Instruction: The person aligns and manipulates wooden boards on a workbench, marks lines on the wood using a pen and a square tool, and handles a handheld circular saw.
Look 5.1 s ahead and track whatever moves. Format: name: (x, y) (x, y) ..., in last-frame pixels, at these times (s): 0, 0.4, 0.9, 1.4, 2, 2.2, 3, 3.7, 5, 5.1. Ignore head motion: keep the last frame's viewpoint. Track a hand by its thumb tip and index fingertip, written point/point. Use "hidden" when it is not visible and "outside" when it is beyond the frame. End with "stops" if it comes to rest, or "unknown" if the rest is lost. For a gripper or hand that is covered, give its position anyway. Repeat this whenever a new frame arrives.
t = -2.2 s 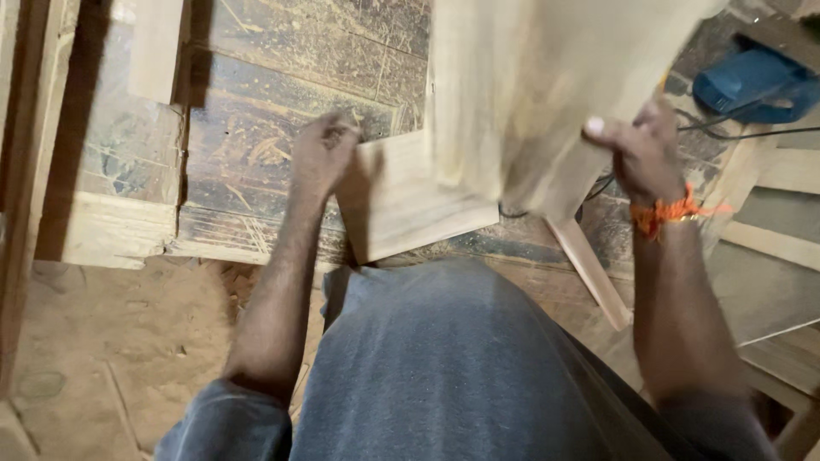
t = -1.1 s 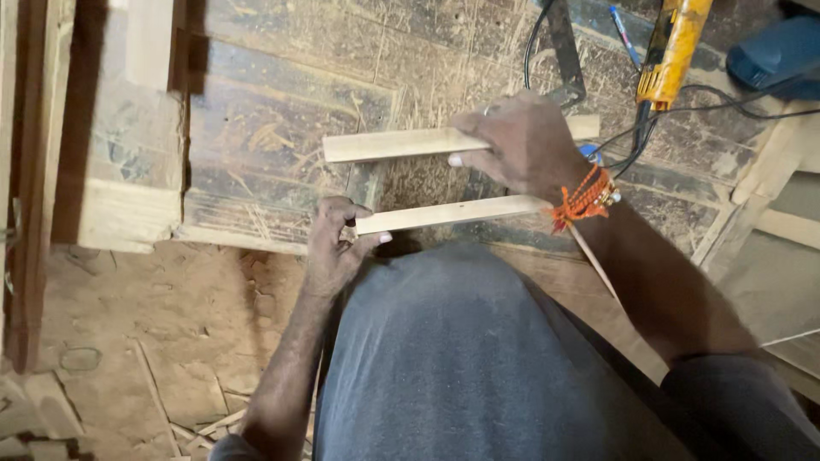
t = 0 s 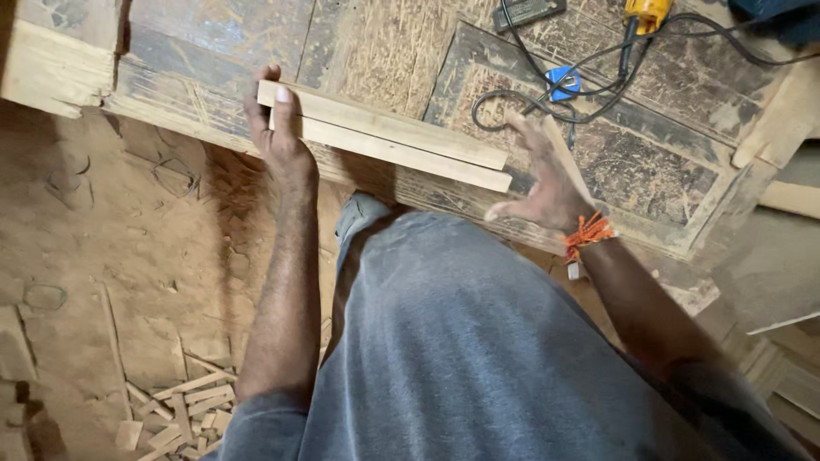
wide pale wooden board: (384, 124) (399, 122) (378, 119) (366, 123) (369, 124) (371, 129) (446, 116) (429, 94) (346, 59) (345, 60)
wide pale wooden board: (391, 154) (396, 142) (380, 144) (357, 156) (365, 153) (370, 159) (446, 143) (435, 126) (367, 81) (366, 81)
left hand: (282, 92)/(269, 68) (290, 105)/(283, 81) (227, 130)/(263, 84) (292, 160)/(266, 130) (303, 143)/(275, 118) (307, 134)/(289, 106) (340, 147)/(308, 98) (306, 127)/(282, 88) (289, 172)/(252, 161) (291, 167)/(242, 161)
right hand: (480, 220)/(511, 113) (459, 181)/(481, 124) (462, 159)/(478, 119) (465, 157)/(482, 120) (480, 142)/(491, 108) (482, 146)/(492, 114) (517, 122)/(495, 119) (489, 127)/(493, 104) (424, 63)/(413, 38) (424, 63)/(411, 36)

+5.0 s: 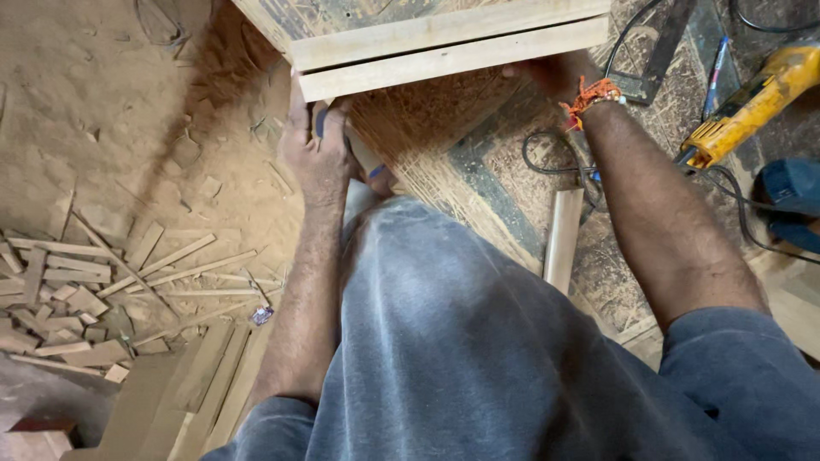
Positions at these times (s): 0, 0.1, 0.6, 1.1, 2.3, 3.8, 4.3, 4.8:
wide pale wooden board: (448, 28) (448, 29) (457, 26) (449, 30) (474, 27) (465, 38) stops
wide pale wooden board: (455, 63) (455, 63) (458, 60) (456, 63) (478, 58) (472, 66) stops
left hand: (334, 111)/(301, 75) (344, 109)/(295, 71) (469, 91)/outside (449, 86)/(442, 13) (436, 89)/(425, 13) (455, 95)/(448, 28) (455, 100)/(448, 27) (449, 104)/(449, 19)
right hand: (507, 75)/(510, 45) (506, 75)/(509, 42) (506, 77)/(509, 39) (511, 73)/(555, 32) (528, 69)/(574, 27) (527, 79)/outside (524, 81)/outside (696, 84)/(733, 67)

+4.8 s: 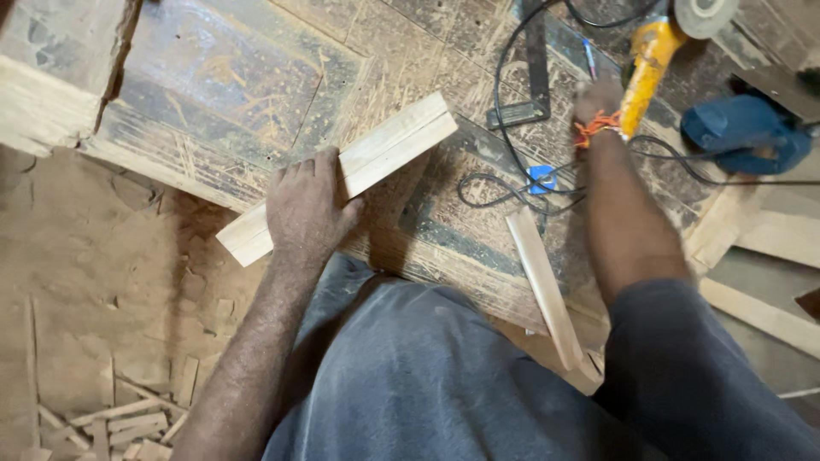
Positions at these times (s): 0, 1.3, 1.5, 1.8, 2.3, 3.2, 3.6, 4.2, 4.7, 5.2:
wide pale wooden board: (346, 159) (281, 75) (296, 97) (316, 127) (345, 170) (360, 198) (363, 193) (350, 155) (345, 155) (342, 155)
wide pale wooden board: (359, 178) (329, 140) (307, 159) (304, 160) (377, 195) (414, 244) (410, 240) (360, 178) (359, 176) (364, 183)
blue and white pen: (591, 61) (376, 182) (366, 186) (365, 201) (547, 170) (378, 134) (425, 99) (474, 131) (503, 125) (449, 170)
left hand: (359, 208)/(329, 152) (314, 134)/(280, 106) (312, 131)/(298, 102) (319, 125)/(304, 104) (358, 217)/(342, 172) (385, 247)/(379, 213) (384, 248)/(375, 209) (372, 199)/(332, 149) (383, 205)/(336, 153) (381, 219)/(328, 149)
right hand: (578, 79)/(602, 55) (354, 177)/(365, 169) (339, 183)/(345, 180) (343, 195)/(350, 192) (522, 155)/(531, 146) (366, 151)/(382, 157) (411, 111)/(416, 119) (458, 125)/(453, 104) (486, 131)/(484, 147) (445, 178)/(471, 184)

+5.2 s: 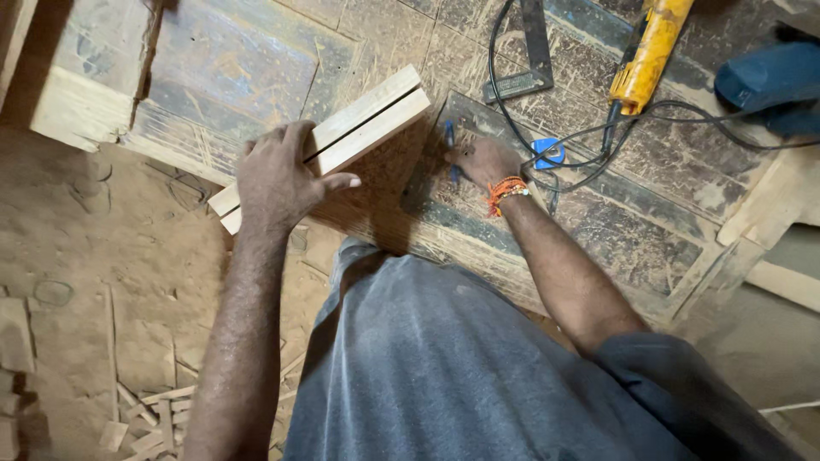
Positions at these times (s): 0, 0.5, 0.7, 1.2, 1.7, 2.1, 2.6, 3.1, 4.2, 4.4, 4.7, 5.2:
blue and white pen: (451, 151) (429, 151) (427, 147) (443, 159) (457, 171) (468, 179) (488, 186) (510, 225) (577, 301) (608, 300) (613, 150) outside
long pale wooden plank: (536, 246) (536, 246) (536, 246) (536, 246) (536, 246) (536, 246) (536, 246) (536, 246) (559, 264) (588, 255) (553, 77) outside
left hand: (360, 189)/(310, 125) (337, 168)/(284, 120) (250, 84)/(206, 62) outside (203, 13)/(192, 7) (271, 118)/(274, 103) (268, 111)/(255, 71) (271, 110)/(258, 82) (244, 78)/(229, 50) (241, 66)/(229, 49) outside outside
right hand: (447, 160)/(476, 166) (434, 160)/(459, 160) (422, 174)/(448, 175) (420, 178)/(435, 170) (426, 180)/(435, 173) (445, 199)/(452, 200) (471, 210)/(481, 198) (490, 239)/(501, 226) (549, 314)/(577, 296) (571, 313)/(604, 302) (576, 173)/(608, 151) outside

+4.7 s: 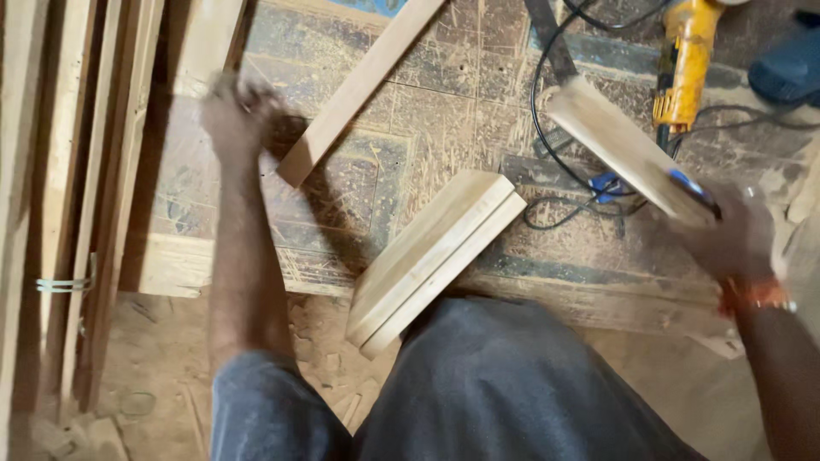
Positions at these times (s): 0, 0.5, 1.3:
blue and white pen: (693, 191) (487, 69) (597, 203)
long pale wooden plank: (634, 154) (479, 46) (556, 179)
left hand: (272, 109)/(230, 82) (240, 76)/(196, 55) (413, 182)/(374, 126)
right hand: (660, 218)/(687, 192) (508, 90)/(494, 42) (583, 251)/(612, 196)

